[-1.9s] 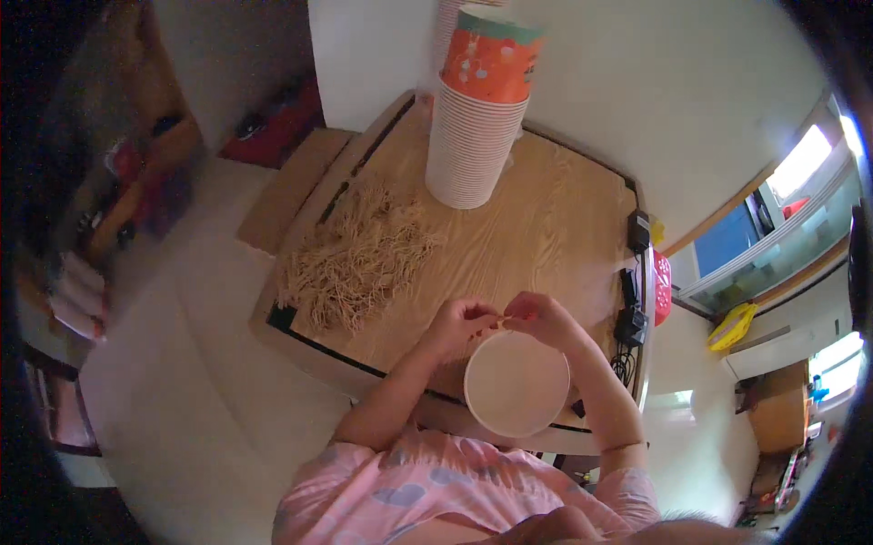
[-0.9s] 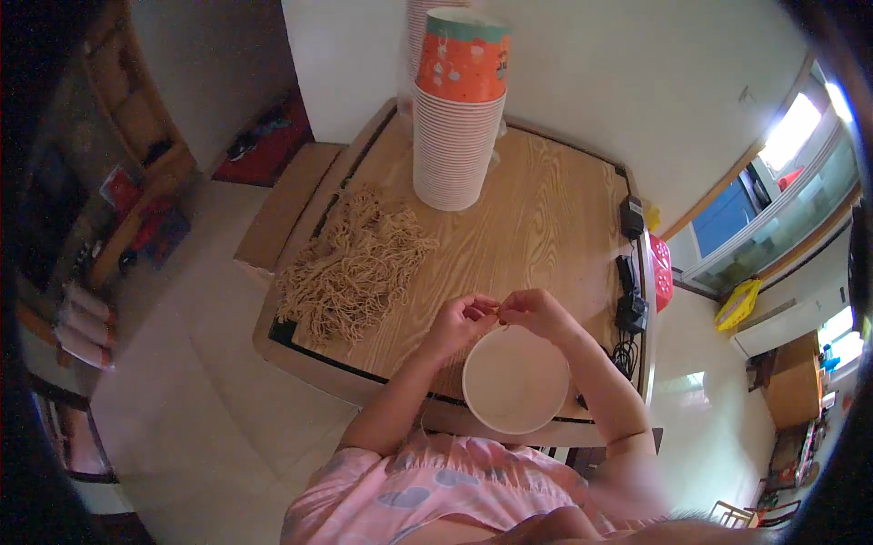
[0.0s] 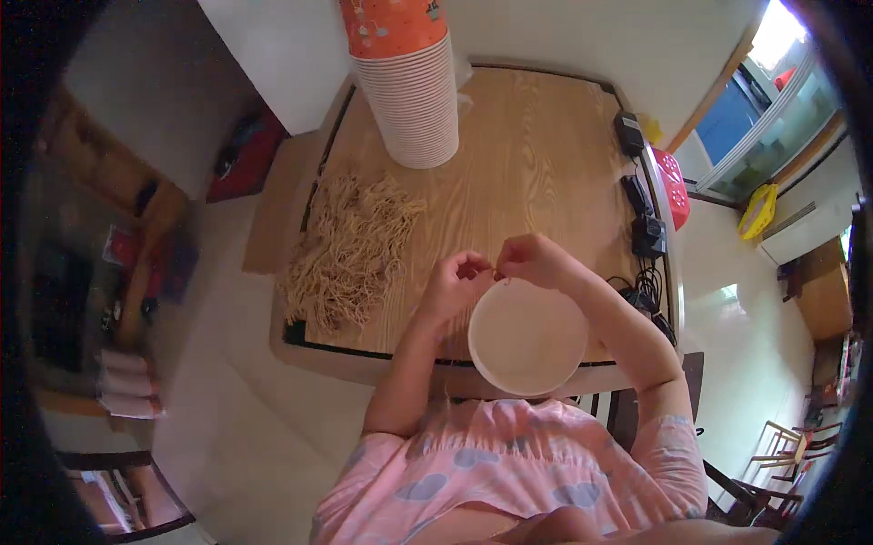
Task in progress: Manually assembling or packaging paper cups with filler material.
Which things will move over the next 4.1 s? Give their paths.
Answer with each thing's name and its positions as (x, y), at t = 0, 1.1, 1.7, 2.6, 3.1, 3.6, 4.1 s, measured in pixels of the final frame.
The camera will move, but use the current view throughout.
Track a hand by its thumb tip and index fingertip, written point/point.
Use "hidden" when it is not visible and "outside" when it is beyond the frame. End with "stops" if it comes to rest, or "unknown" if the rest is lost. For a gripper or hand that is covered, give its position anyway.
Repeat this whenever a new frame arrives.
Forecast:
piece of tan twine: (498, 274) (486, 264) (488, 261) (488, 262) (485, 263) stops
left hand: (492, 273)/(488, 269) (476, 260)/(476, 264) (475, 263)/(478, 264) (479, 262)/(479, 262) (477, 260)/(477, 263) (477, 260)/(477, 263) (475, 253)/(473, 251)

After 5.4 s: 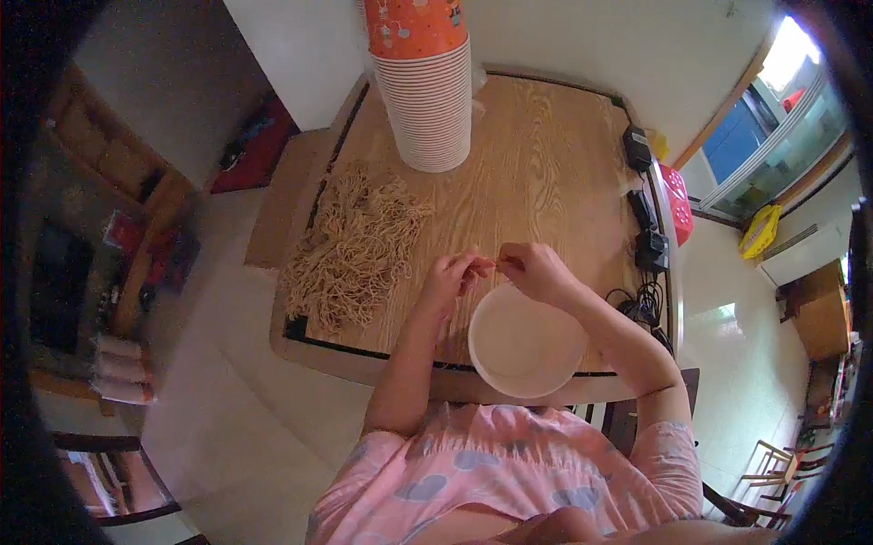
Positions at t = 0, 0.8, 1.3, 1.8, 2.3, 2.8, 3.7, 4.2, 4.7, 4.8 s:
orange paper bucket with white interior: (527, 339) (524, 349) (512, 375) stops
piece of tan twine: (495, 267) (507, 272) (509, 296) (512, 284) (508, 288) (508, 286) (512, 292) (514, 288) (506, 291) (505, 291)
left hand: (478, 258)/(484, 262) (500, 255)/(499, 256) (494, 252)/(491, 251) (500, 269)/(496, 266) (491, 286)/(491, 283) (498, 278)/(496, 276) (504, 290)/(507, 285) (506, 284)/(508, 277) (498, 269)/(499, 262) (492, 270)/(494, 262)
right hand: (501, 266)/(506, 266) (504, 263)/(501, 278) (521, 282)/(515, 296) (514, 288)/(513, 300) (516, 288)/(511, 302) (511, 290)/(511, 299) (517, 294)/(512, 302) (517, 294)/(515, 300) (515, 301)/(517, 309) (517, 304)/(518, 311)

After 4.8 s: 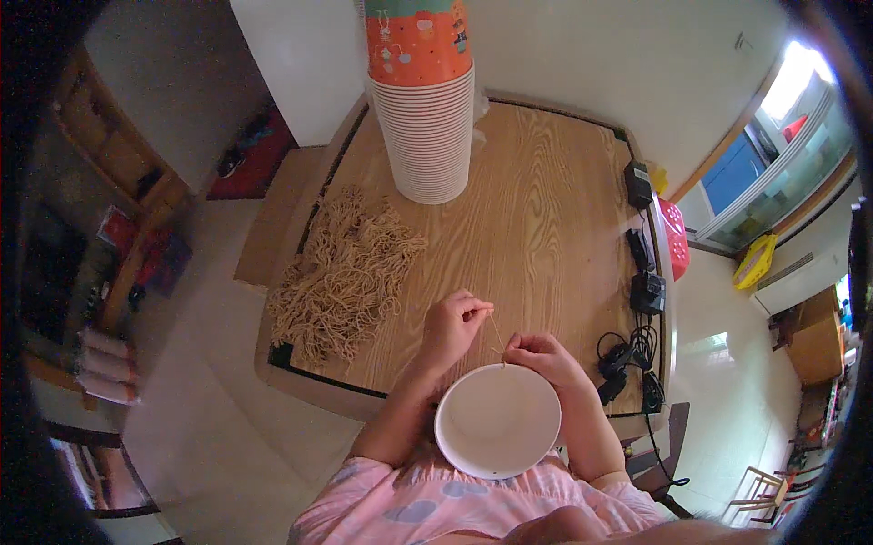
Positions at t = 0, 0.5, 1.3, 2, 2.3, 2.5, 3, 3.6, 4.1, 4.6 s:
orange paper bucket with white interior: (496, 418) (495, 420) (513, 407) (500, 410) (510, 412) stops
piece of tan twine: (496, 337) (504, 350) (520, 371) (519, 374) (519, 375) (523, 388) (524, 422) (524, 426) stops
left hand: (484, 313)/(487, 305) (495, 350)/(501, 335) (500, 389)/(490, 385) (506, 364)/(512, 356) (511, 360)/(511, 353) (507, 376)/(509, 369) (499, 422)/(507, 406) (504, 434)/(514, 418) (492, 435)/(509, 421) (491, 421)/(504, 404)
right hand: (508, 351)/(508, 358) (511, 346)/(508, 353) (527, 361)/(529, 363) (526, 371)/(528, 374) (523, 366)/(522, 371) (525, 388)/(524, 388) (534, 431)/(536, 425) (526, 438)/(522, 429) (531, 443)/(527, 435) (531, 441)/(528, 435)

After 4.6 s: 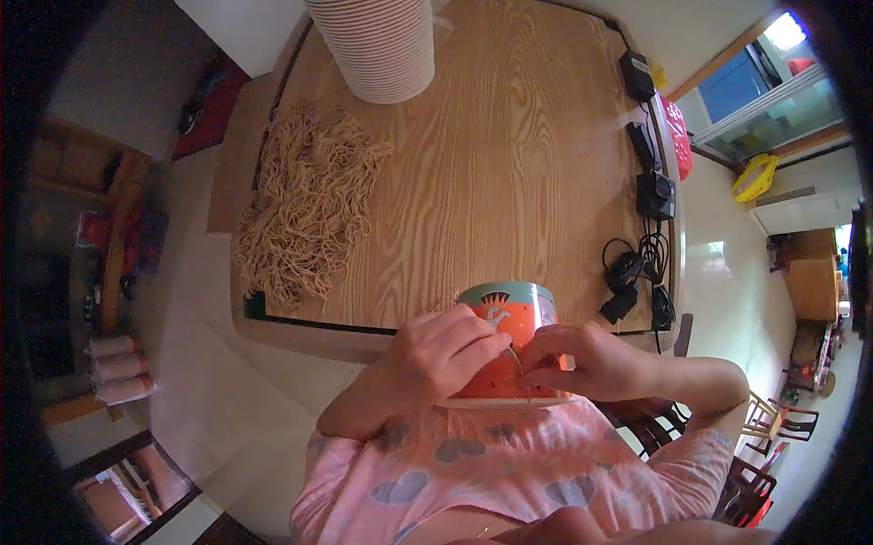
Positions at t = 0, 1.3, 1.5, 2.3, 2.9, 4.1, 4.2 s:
orange paper bucket with white interior: (506, 345) (497, 345) (498, 343) (495, 346) (469, 206) (469, 277) (469, 277)
piece of tan twine: (518, 364) (508, 357) (507, 352) (504, 348) (488, 222) (501, 325) (503, 325)
left hand: (486, 360)/(500, 339) (486, 338)/(489, 328) (486, 335)/(486, 325) (483, 316)/(485, 308) (464, 239)/(463, 234) (501, 373)/(513, 363) (501, 374)/(513, 365)
right hand: (536, 381)/(532, 372) (533, 399)/(531, 371) (541, 403)/(527, 376) (547, 399)/(524, 375) (537, 191)/(535, 153) (474, 280)/(472, 298) (482, 272)/(476, 293)

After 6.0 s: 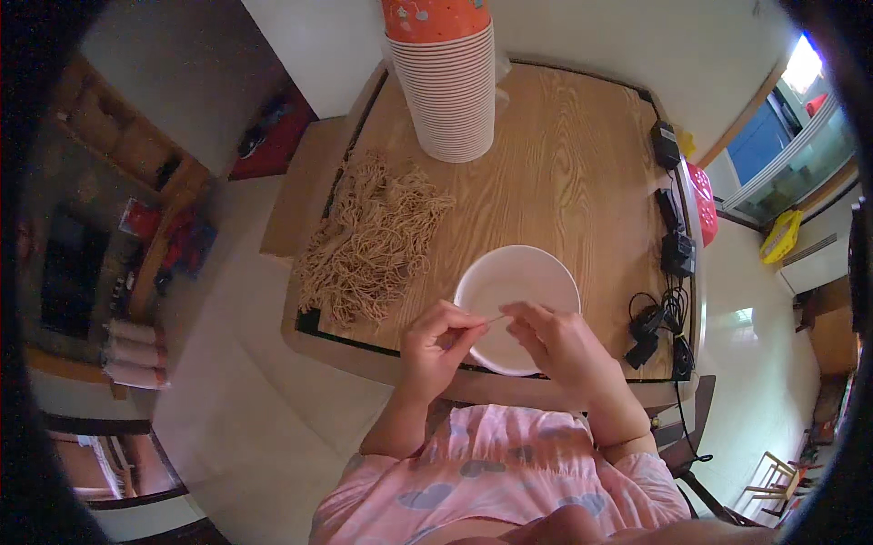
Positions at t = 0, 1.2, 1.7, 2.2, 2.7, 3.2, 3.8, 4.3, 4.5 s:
piece of tan twine: (495, 320) (456, 293) (455, 296) (456, 296) (464, 308) (457, 306) (452, 291) stops
left hand: (481, 329)/(482, 321) (445, 301)/(447, 291) (444, 303)/(448, 291) (445, 304)/(450, 291) (456, 317)/(458, 303) (451, 310)/(450, 308) (439, 295)/(439, 288) (444, 303)/(450, 290) (444, 304)/(450, 291)
right hand: (519, 329)/(509, 314) (474, 301)/(483, 297) (472, 297)/(478, 294) (469, 297)/(476, 292) (469, 313)/(469, 313) (472, 317)/(469, 305) (474, 300)/(478, 293) stops

